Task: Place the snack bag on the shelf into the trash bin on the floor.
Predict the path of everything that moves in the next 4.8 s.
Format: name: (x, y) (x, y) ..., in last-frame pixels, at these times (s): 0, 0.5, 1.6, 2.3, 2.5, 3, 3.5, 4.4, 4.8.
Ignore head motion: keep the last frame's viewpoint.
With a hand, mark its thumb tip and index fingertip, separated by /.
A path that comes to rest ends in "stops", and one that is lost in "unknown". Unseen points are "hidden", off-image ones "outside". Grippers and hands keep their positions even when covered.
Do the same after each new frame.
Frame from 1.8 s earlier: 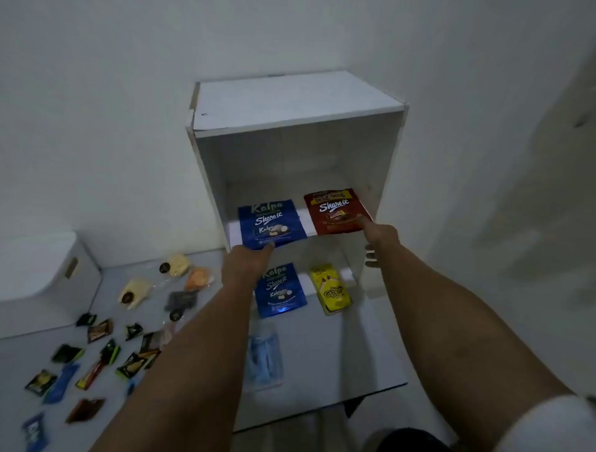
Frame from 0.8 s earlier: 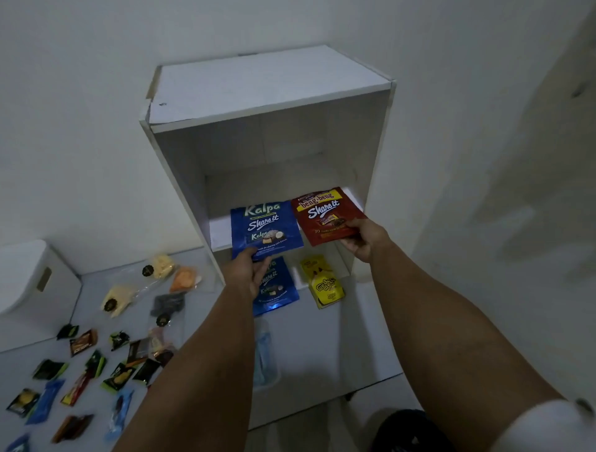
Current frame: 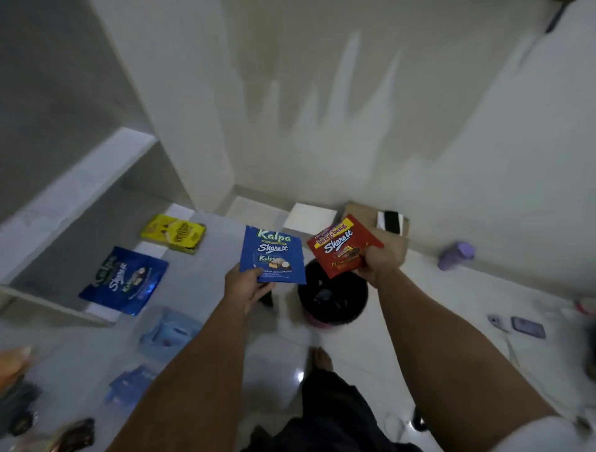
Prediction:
blue Kalpa snack bag: (273, 254) (315, 284) (330, 311) stops
red Share It snack bag: (343, 246) (362, 292) (322, 294) stops
blue Kalpa snack bag: (124, 280) (124, 280) (124, 280) (124, 280) (124, 280) (130, 284) (135, 290) (143, 282) (164, 264)
yellow snack bag: (173, 232) (173, 232) (173, 232) (173, 232) (173, 232) (171, 233) (173, 235) (170, 236) (195, 221)
left hand: (263, 272)/(261, 261) (318, 278)/(318, 271) (275, 228)/(275, 226) (132, 290)/(131, 297) (130, 291)/(125, 302) (139, 276)/(130, 291) (139, 276)/(118, 307) (125, 281)/(123, 284) (149, 262)/(143, 258)
right hand: (362, 255)/(360, 245) (374, 270)/(372, 268) (319, 223)/(315, 220) (196, 226)/(195, 222) (184, 230)/(186, 225) (164, 234)/(184, 224) (170, 238)/(186, 228) (174, 235)/(178, 234) (199, 220)/(201, 220)

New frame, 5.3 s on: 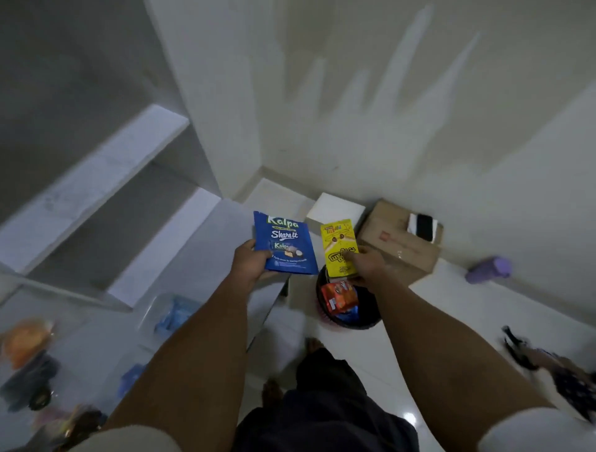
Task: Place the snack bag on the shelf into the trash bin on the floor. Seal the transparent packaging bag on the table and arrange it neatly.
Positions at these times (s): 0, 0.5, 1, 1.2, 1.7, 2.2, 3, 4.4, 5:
blue Kalpa snack bag: (284, 243) (337, 289) (358, 299) (358, 299) (358, 299) hidden hidden hidden hidden
yellow snack bag: (340, 248) (388, 282) (385, 255) hidden hidden hidden hidden hidden hidden
left hand: (273, 256)/(272, 244) (345, 278)/(345, 273) (362, 272)/(357, 275) (351, 257)/(344, 261) (242, 288)/(230, 285) outside outside outside outside
right hand: (343, 253)/(345, 253) (396, 291)/(395, 290) (392, 272)/(394, 272) (380, 254)/(382, 255) (289, 254)/(293, 244) (144, 350)/(147, 333) outside outside outside

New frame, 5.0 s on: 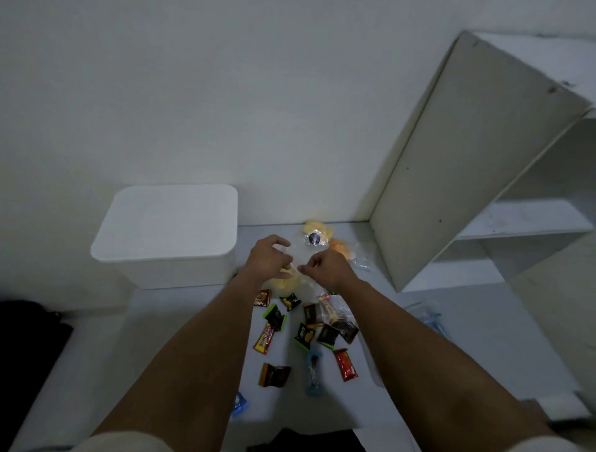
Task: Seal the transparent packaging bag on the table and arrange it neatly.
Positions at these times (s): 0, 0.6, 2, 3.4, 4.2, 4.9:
clear bag of yellow snack sticks: (287, 279) (288, 253) (285, 253) (286, 254) (316, 256) (343, 251)
left hand: (289, 260)/(289, 250) (276, 253)/(273, 231) (279, 215)/(270, 228) (281, 210)/(283, 224) (327, 215)/(324, 229) (357, 215)/(355, 221)
right hand: (300, 266)/(309, 276) (304, 243)/(305, 244) (309, 233)/(315, 226) (300, 219)/(300, 223) (338, 225)/(337, 229) (377, 224)/(376, 227)

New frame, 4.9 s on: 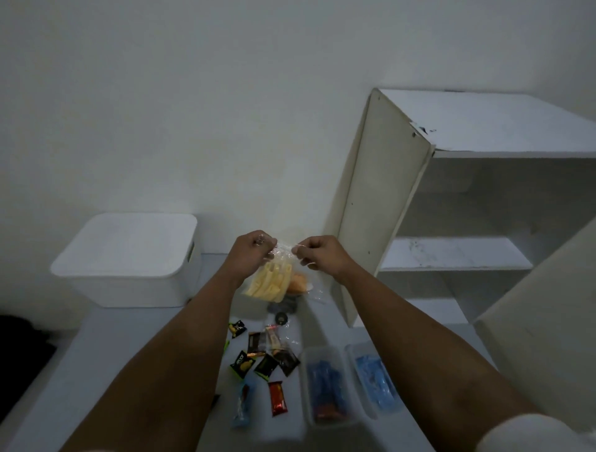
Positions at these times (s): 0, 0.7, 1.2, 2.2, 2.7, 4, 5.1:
clear bag of yellow snack sticks: (270, 277) (277, 266) (289, 263) (289, 273) (291, 267) (228, 239) (222, 247)
clear bag of yellow snack sticks: (288, 268) (288, 268) (288, 268) (288, 268) (288, 268) (288, 268) (266, 281)
left hand: (274, 242)/(274, 248) (273, 239)/(272, 244) (280, 232)/(279, 243) (267, 239)/(258, 237) (285, 261)/(283, 256) (227, 253)/(218, 240) (242, 272)/(239, 270)
right hand: (293, 251)/(296, 255) (293, 243)/(296, 245) (294, 239)/(296, 243) (301, 244)/(301, 247) (289, 242)/(288, 244) (241, 239)/(240, 237) (266, 254)/(262, 251)

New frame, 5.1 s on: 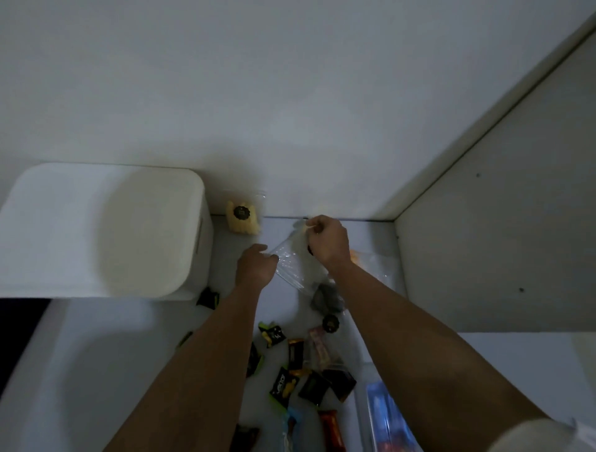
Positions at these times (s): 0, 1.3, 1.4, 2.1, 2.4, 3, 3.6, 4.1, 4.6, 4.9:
clear bag of yellow snack sticks: (300, 252) (383, 322) (391, 337) (429, 428) outside (385, 416) (335, 362) (266, 365) (275, 389) (312, 404)
left hand: (275, 256)/(267, 247) (335, 281)/(325, 294) (344, 287)/(329, 301) (358, 305)/(350, 317) (361, 327)/(364, 330) (327, 277)/(328, 278) (322, 249)/(321, 259) (293, 253)/(290, 257) (294, 262)/(287, 263) (316, 259)/(314, 267)
right hand: (311, 234)/(304, 228) (393, 273)/(395, 267) (400, 280)/(397, 276) (425, 294)/(407, 262) (394, 321)/(389, 309) (407, 284)/(408, 284) (378, 273)/(379, 268) (316, 266)/(324, 272) (310, 263)/(314, 269) (348, 270)/(352, 274)

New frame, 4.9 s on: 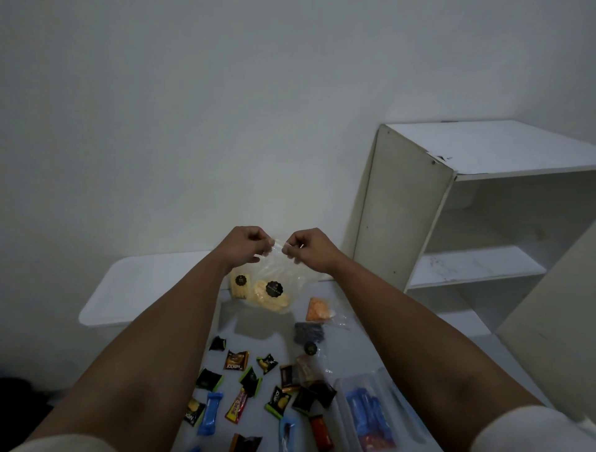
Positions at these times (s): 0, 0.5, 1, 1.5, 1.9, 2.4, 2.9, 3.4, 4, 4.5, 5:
clear bag of yellow snack sticks: (273, 289) (301, 292) (309, 302) (313, 295) (313, 291) (319, 291) (319, 300) (317, 305) (316, 308) (319, 300) (327, 296)
left hand: (271, 243)/(271, 247) (296, 244)/(297, 248) (304, 254)/(307, 256) (302, 249)/(302, 251) (299, 244)/(298, 246) (304, 243)/(301, 247) (302, 253)/(302, 256) (300, 253)/(303, 259) (296, 258)/(285, 263) (306, 259)/(311, 263) (322, 269)/(325, 276)
right hand: (285, 248)/(289, 253) (313, 249)/(316, 253) (322, 255)/(325, 259) (334, 252)/(340, 258) (338, 248)/(348, 254) (333, 249)/(337, 252) (327, 253)/(330, 257) (327, 256)/(329, 260) (326, 264)/(328, 268) (324, 266)/(324, 268) (330, 273)/(329, 275)

